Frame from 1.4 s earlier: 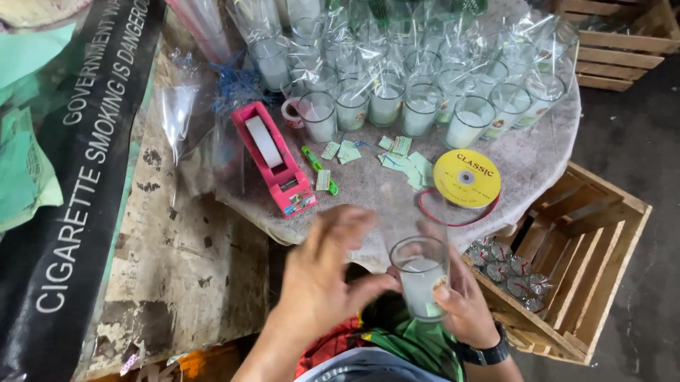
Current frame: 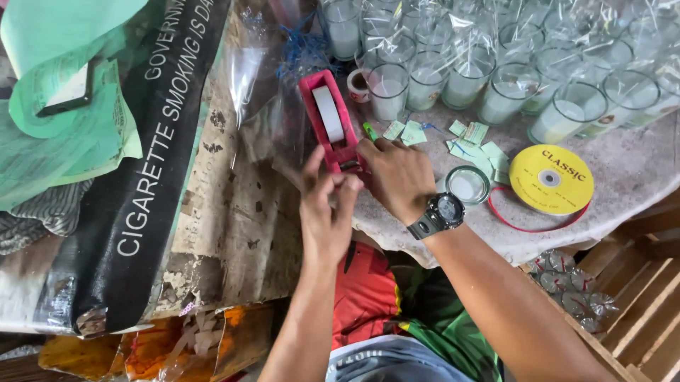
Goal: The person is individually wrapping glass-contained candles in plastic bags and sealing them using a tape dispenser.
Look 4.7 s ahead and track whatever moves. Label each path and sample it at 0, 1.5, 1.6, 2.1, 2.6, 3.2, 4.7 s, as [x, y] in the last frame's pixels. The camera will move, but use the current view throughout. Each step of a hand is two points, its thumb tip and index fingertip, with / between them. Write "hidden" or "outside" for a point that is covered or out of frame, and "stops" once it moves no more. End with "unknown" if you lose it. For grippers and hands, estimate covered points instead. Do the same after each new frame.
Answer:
left hand: [353, 177]/[355, 177] [461, 190]/[473, 193] [462, 190]/[474, 193] [478, 192]/[481, 181] [489, 161]/[485, 161] [475, 161]/[463, 165] [348, 141]/[346, 147]
right hand: [359, 177]/[366, 158] [456, 215]/[518, 153] [463, 205]/[516, 151] [466, 200]/[498, 148] [456, 206]/[475, 167] [461, 205]/[485, 173] [359, 175]/[361, 146]

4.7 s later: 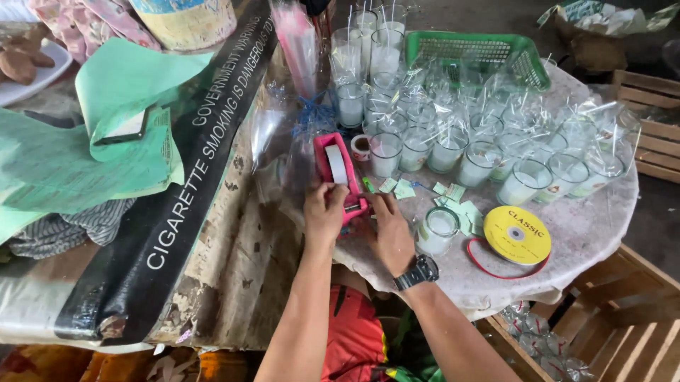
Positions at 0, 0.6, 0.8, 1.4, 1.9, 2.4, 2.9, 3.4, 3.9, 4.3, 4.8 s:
left hand: [351, 191]/[348, 197] [338, 239]/[335, 238] [338, 242]/[336, 245] [434, 233]/[438, 237] [445, 234]/[451, 233] [455, 227]/[456, 223] [460, 197]/[452, 199] [449, 201]/[438, 209] [462, 275]/[457, 240] [462, 240]/[452, 199] [456, 247]/[439, 205]
right hand: [358, 221]/[361, 197] [353, 220]/[360, 201] [355, 221]/[365, 198] [454, 250]/[450, 221] [445, 239]/[453, 230] [447, 241]/[453, 234] [446, 236]/[452, 226] [442, 241]/[449, 213] [445, 249]/[440, 207] [440, 243]/[443, 208] [452, 249]/[453, 205]

